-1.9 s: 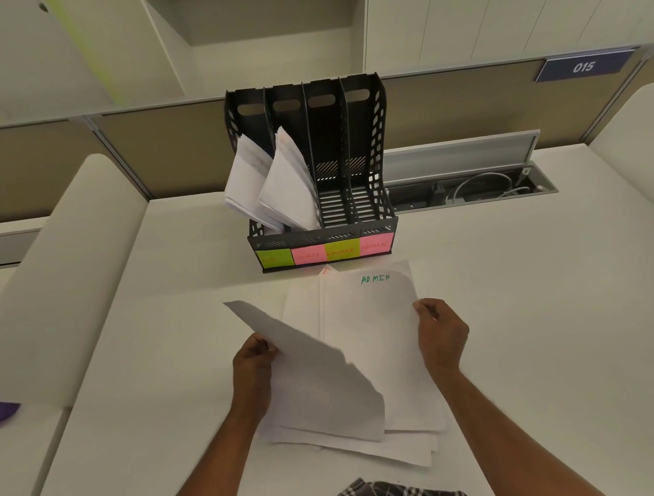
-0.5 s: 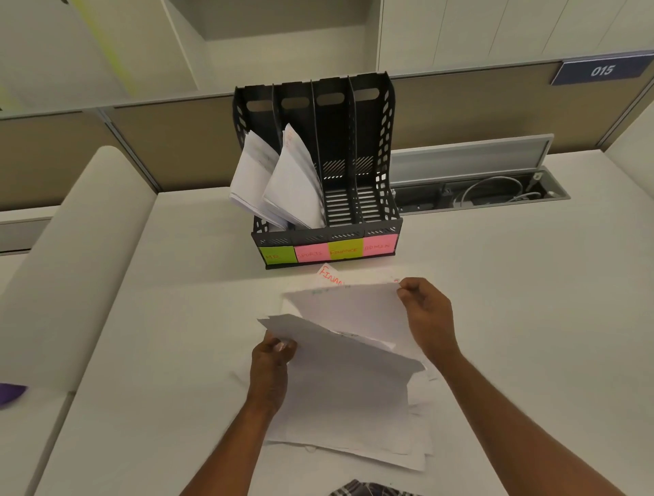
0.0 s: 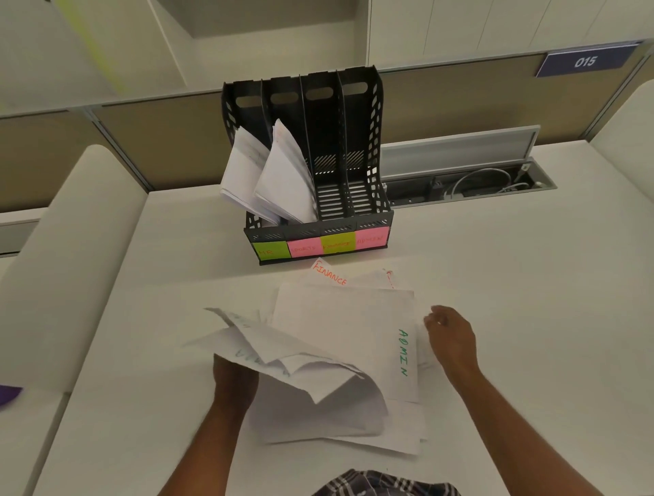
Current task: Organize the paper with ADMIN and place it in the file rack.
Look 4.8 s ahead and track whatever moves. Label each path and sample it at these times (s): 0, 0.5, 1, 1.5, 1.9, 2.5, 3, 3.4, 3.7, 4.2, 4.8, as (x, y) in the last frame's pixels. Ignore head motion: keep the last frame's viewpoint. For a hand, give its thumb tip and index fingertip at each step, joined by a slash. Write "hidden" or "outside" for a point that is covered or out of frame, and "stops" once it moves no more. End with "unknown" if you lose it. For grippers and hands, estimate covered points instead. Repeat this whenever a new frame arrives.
stack of white ADMIN papers: (307, 378) (302, 377) (320, 348) (227, 340) (274, 358) (290, 368) (308, 351) (322, 345) (320, 346) (309, 355) (334, 359)
single white ADMIN sheet: hidden hidden hidden hidden hidden (401, 361) (385, 279) (396, 246) (408, 220) (356, 358) hidden
left hand: (257, 352)/(257, 340) (252, 346)/(255, 334) (287, 305)/(298, 305) (204, 317)/(202, 306) (241, 324)/(243, 313) (254, 340)/(256, 328) (261, 334)/(263, 328) (272, 328)/(277, 329) (273, 328)/(274, 342) (280, 333)/(281, 320) (284, 327)/(285, 330)
right hand: (423, 320)/(424, 313) (401, 301)/(395, 305) (346, 259)/(335, 258) (399, 328)/(404, 320) (392, 313)/(383, 307) (392, 322)/(394, 317) (405, 281)/(400, 283) (426, 217)/(415, 220) (414, 182)/(396, 183) (363, 270)/(355, 271) (371, 272)/(387, 260)

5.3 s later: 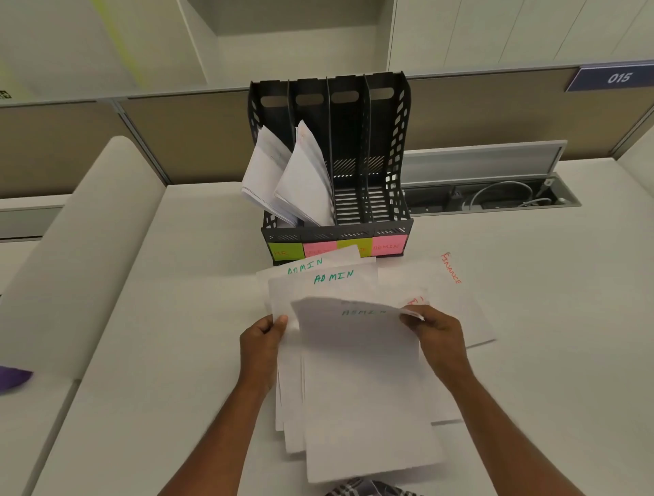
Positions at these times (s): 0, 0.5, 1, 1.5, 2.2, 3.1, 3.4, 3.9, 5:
stack of white ADMIN papers: (353, 373) (356, 372) (358, 370) (355, 367) (346, 334) (350, 283) (350, 303) (356, 237) (388, 157)
left hand: (285, 319)/(292, 321) (284, 313)/(293, 303) (292, 315)/(298, 308) (312, 325)/(293, 296) (305, 293)/(301, 280) (326, 297)/(301, 269) (324, 313)/(307, 286) (328, 226)/(332, 217) (386, 156)/(390, 156)
right hand: (404, 320)/(399, 312) (390, 319)/(387, 312) (392, 315)/(390, 309) (390, 309)/(388, 303) (376, 298)/(374, 288) (377, 278)/(383, 259) (377, 298)/(380, 277) (396, 271)/(390, 276) (396, 199)/(392, 209)

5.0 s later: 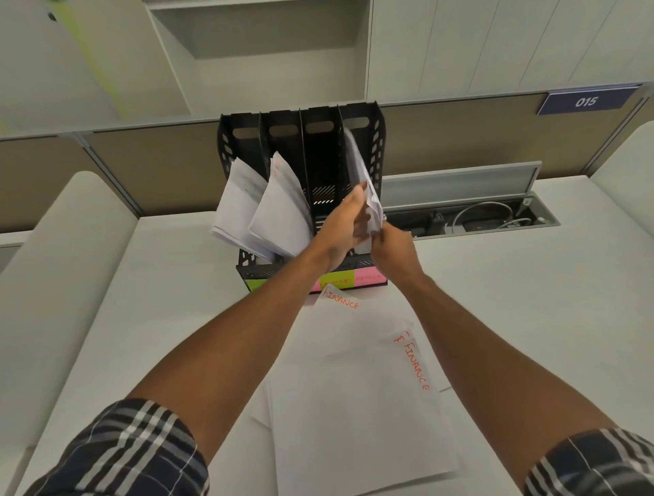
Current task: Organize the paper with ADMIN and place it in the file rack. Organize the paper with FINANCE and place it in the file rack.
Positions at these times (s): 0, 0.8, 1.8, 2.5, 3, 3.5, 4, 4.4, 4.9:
stack of white ADMIN papers: (365, 189) (367, 211) stops
stack of white FINANCE papers: (358, 404) (361, 427) (338, 414) (342, 435) (342, 422) (322, 416) stops
left hand: (362, 191)/(366, 188) (333, 393)/(312, 357) (288, 374)/(292, 368) (292, 380)/(292, 366) (299, 379)/(299, 365) (277, 383)/(275, 372) (275, 390)/(272, 378) (284, 390)/(279, 369) (280, 380)/(277, 366)
right hand: (376, 230)/(373, 241) (424, 417)/(436, 399) (394, 360)/(393, 364) (380, 363)/(382, 364) (377, 368)/(371, 370) (373, 381)/(391, 360) (387, 371)/(382, 380) (387, 355)/(378, 353) (398, 354)/(393, 353)

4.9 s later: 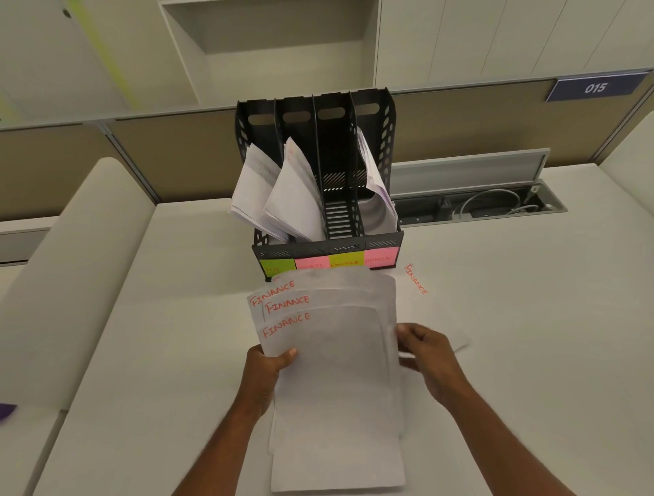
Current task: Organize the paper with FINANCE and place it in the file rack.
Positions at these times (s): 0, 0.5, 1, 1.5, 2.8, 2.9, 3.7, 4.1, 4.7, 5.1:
stack of white FINANCE papers: (335, 380) (337, 376) (342, 354) (345, 257) (350, 358) (350, 361) (353, 366) (350, 366) stops
single white FINANCE sheet: (424, 307) (412, 317) (419, 306) hidden hidden hidden hidden hidden hidden hidden
left hand: (294, 352)/(291, 338) (298, 344)/(284, 322) (308, 310)/(310, 304) (305, 277)/(276, 248) (297, 328)/(297, 321) (286, 323)/(295, 320) (293, 319)/(299, 309) (300, 317)/(307, 312) (297, 318)/(303, 315) (283, 310)/(269, 304)
right hand: (406, 329)/(401, 328) (437, 322)/(433, 313) (410, 252)/(398, 247) (376, 279)/(380, 279) (398, 341)/(393, 333) (398, 344)/(396, 334) (402, 348)/(398, 336) (399, 347)/(396, 336) (399, 347)/(395, 337) (401, 352)/(397, 343)

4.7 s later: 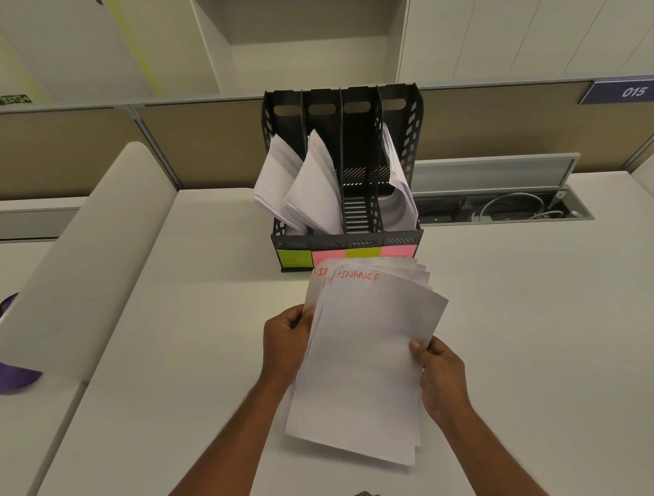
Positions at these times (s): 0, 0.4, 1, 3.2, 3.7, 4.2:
stack of white FINANCE papers: (362, 360) (360, 358) (364, 381) (364, 127) (356, 156) (360, 182)
left hand: (313, 309)/(319, 306) (299, 300)/(287, 293) (291, 309)/(285, 298) (362, 121)/(360, 142) (352, 168)/(357, 174) (361, 231)/(362, 229)
right hand: (412, 345)/(408, 335) (414, 349)/(410, 340) (413, 361)/(413, 358) (384, 192)/(376, 185) (363, 214)/(357, 213) (372, 238)/(369, 224)

